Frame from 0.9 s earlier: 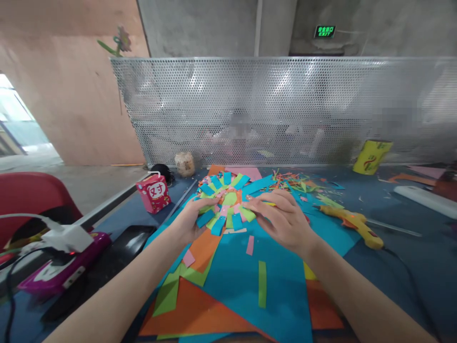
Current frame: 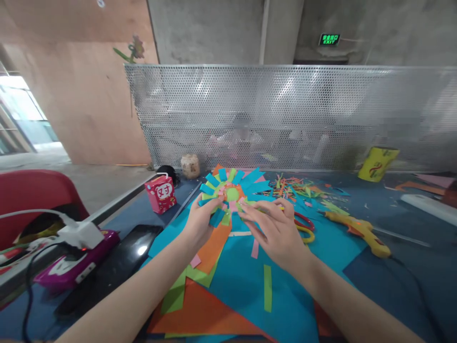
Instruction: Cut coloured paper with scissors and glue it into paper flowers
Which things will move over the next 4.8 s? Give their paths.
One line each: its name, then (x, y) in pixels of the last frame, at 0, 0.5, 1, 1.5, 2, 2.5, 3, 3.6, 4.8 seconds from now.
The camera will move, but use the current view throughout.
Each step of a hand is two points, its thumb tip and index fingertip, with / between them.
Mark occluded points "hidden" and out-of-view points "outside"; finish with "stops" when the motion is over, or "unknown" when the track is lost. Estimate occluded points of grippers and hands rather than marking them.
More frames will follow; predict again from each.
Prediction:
multicoloured paper flower rosette: (233, 194) (235, 193) (233, 194) (233, 196) (233, 196) (233, 196) (233, 195) (227, 191) (221, 183)
left hand: (227, 198)/(219, 197) (230, 197)/(221, 196) (229, 198)/(221, 198) (228, 200)/(222, 201) (229, 199)/(221, 201) (231, 199)/(222, 199) (230, 198)/(221, 200) (223, 195)/(217, 194) (217, 190)/(208, 189)
right hand: (250, 221)/(240, 207) (250, 217)/(245, 199) (251, 216)/(243, 205) (250, 216)/(241, 209) (252, 215)/(247, 215) (256, 211)/(255, 215) (252, 215)/(249, 210) (252, 216)/(246, 212) (255, 210)/(255, 202)

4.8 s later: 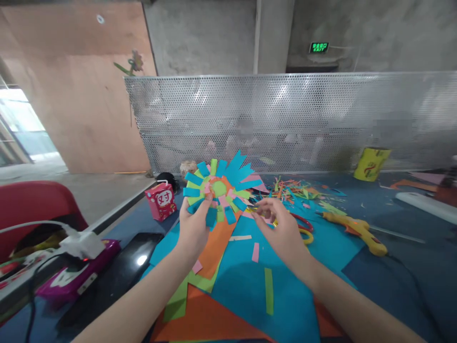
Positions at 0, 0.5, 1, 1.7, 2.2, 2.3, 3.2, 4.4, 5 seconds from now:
multicoloured paper flower rosette: (219, 189) (235, 195) (232, 195) (230, 193) (231, 196) (230, 197) stops
yellow hot glue gun: (356, 228) (356, 228) (356, 228) (351, 222) (343, 202) (340, 193) (302, 195) (303, 199) (298, 197)
left hand: (216, 196)/(207, 195) (227, 205)/(219, 203) (224, 202)/(214, 197) (224, 198)/(214, 198) (227, 200)/(217, 200) stops
right hand: (253, 214)/(253, 206) (246, 215)/(249, 225) (245, 228)/(244, 230) (335, 218)/(359, 221) unknown

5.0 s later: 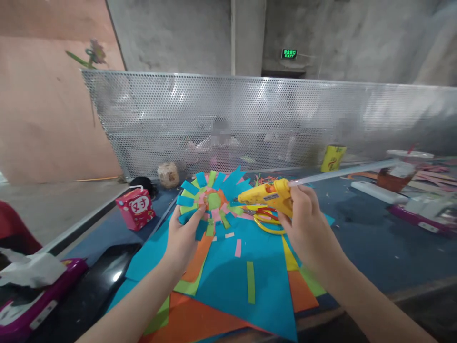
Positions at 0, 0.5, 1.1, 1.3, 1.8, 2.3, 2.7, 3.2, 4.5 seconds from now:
multicoloured paper flower rosette: (214, 201) (214, 200) (216, 202) (216, 201) (216, 201) (215, 201) (214, 201) (214, 202) (225, 208)
yellow hot glue gun: (270, 194) (277, 196) (278, 195) (276, 196) (275, 196) (275, 198) (299, 187) (310, 203) (310, 208)
left hand: (209, 205)/(200, 205) (208, 204)/(199, 203) (211, 206)/(203, 205) (209, 206)/(202, 204) (210, 206)/(202, 202) (211, 206)/(202, 203) (208, 205)/(201, 205) (206, 208)/(205, 203) (218, 210)/(209, 208)
right hand: (284, 211)/(285, 188) (287, 211)/(285, 187) (279, 206)/(292, 183) (281, 207)/(288, 186) (286, 209)/(286, 189) (285, 211)/(286, 191) (298, 197)/(308, 184) (298, 197)/(301, 200) (253, 215)/(256, 228)

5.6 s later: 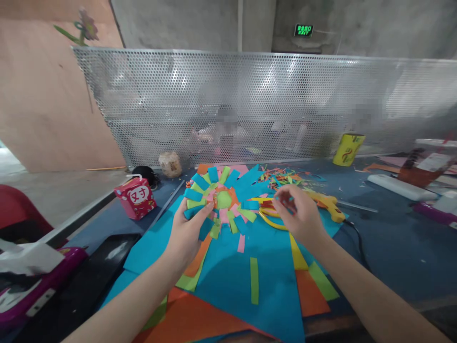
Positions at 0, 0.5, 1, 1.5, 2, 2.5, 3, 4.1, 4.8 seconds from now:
multicoloured paper flower rosette: (224, 199) (217, 189) (240, 183) (240, 207) (226, 193) (226, 193) (227, 194) stops
left hand: (217, 202)/(206, 200) (199, 191)/(210, 191) unknown
right hand: (274, 199)/(272, 202) (242, 204)/(233, 199) (258, 187)/(259, 188) (257, 188)/(261, 198) (251, 199)/(250, 205) (252, 199)/(251, 203) (253, 201)/(250, 202) (252, 200)/(250, 201) (251, 200)/(246, 201)

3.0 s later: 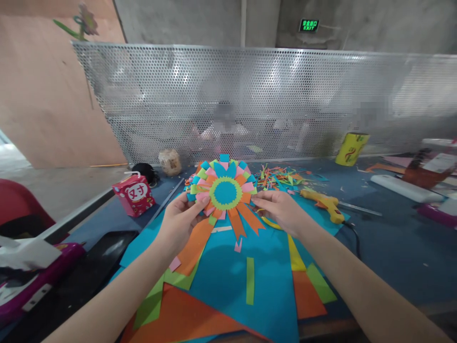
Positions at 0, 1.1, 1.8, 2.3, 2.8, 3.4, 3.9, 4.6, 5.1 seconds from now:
multicoloured paper flower rosette: (225, 193) (225, 193) (228, 195) (227, 194) (217, 189) (218, 191) (218, 193) (218, 192) (213, 189)
left hand: (208, 198)/(207, 193) (210, 198)/(208, 194) (213, 199)/(210, 194) (212, 199)/(209, 193) (202, 193)/(198, 188) (200, 194)/(199, 191) (202, 195)/(199, 191) (202, 195)/(200, 190) (199, 193)/(196, 189)
right hand: (251, 200)/(248, 202) (250, 200)/(248, 201) (249, 199)/(244, 201) (247, 200)/(242, 201) (247, 205)/(241, 206) (245, 209)/(245, 212) (242, 208)/(250, 214) (244, 209)/(240, 207) (248, 200)/(246, 205)

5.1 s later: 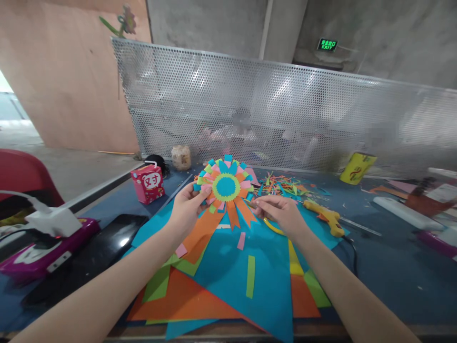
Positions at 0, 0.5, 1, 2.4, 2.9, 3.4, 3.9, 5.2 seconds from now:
multicoloured paper flower rosette: (226, 187) (228, 188) (233, 192) (235, 188) (220, 184) (228, 183) (229, 184) (220, 182)
left hand: (213, 188)/(209, 184) (215, 189)/(210, 185) (219, 192)/(215, 185) (220, 190)/(212, 173) (213, 189)/(207, 184) (212, 186)/(204, 176) (207, 183)/(204, 178) (206, 182)/(207, 181)
right hand: (257, 201)/(254, 205) (303, 180)/(305, 178) (252, 203)/(249, 205) (247, 183)/(246, 180) (233, 180)/(234, 170) (235, 189)/(243, 181) (241, 187)/(245, 182) (251, 181)/(250, 180)

